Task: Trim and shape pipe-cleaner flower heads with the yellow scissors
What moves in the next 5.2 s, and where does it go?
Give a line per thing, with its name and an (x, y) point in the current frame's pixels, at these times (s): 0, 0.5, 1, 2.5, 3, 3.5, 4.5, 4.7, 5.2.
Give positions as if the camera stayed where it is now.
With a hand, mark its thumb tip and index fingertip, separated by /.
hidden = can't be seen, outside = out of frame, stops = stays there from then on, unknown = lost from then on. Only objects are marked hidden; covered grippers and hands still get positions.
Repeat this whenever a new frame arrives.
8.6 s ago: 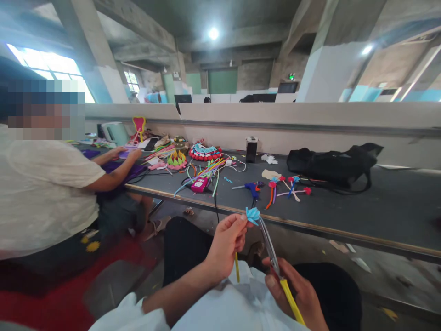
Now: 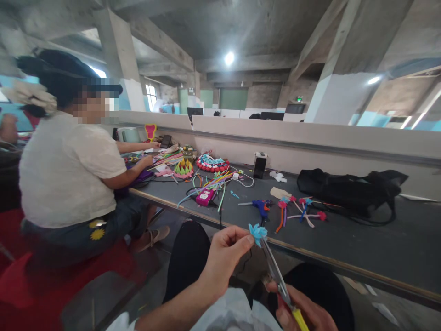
light blue pipe-cleaner flower with yellow stem: (258, 234) (258, 235) (254, 223) (263, 229) (264, 232) (258, 228) (262, 231) stops
left hand: (256, 237)/(252, 246) (255, 236)/(261, 250) (252, 230)/(249, 235) (262, 236)/(258, 240) (261, 239)/(261, 244) (255, 234)/(254, 235) (255, 239)/(260, 237) (254, 241)/(261, 238) (255, 242)/(261, 241)

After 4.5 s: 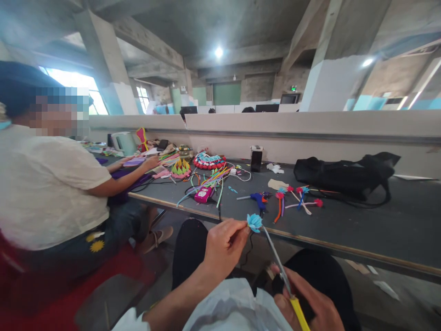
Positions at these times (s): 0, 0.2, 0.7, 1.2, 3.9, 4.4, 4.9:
left hand: (248, 231)/(253, 229) (247, 233)/(253, 230) (248, 234)/(254, 232) (249, 234)/(253, 234) (247, 235)/(251, 238) (253, 233)/(256, 241) (244, 228)/(245, 236)
right hand: (277, 295)/(273, 271) (274, 293)/(273, 267) (275, 295)/(272, 271) (273, 299)/(266, 280) unknown

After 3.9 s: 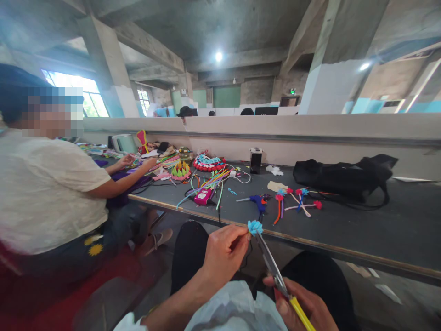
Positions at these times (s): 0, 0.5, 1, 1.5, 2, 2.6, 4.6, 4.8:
light blue pipe-cleaner flower with yellow stem: (255, 227) (254, 227) (248, 221) (252, 224) stops

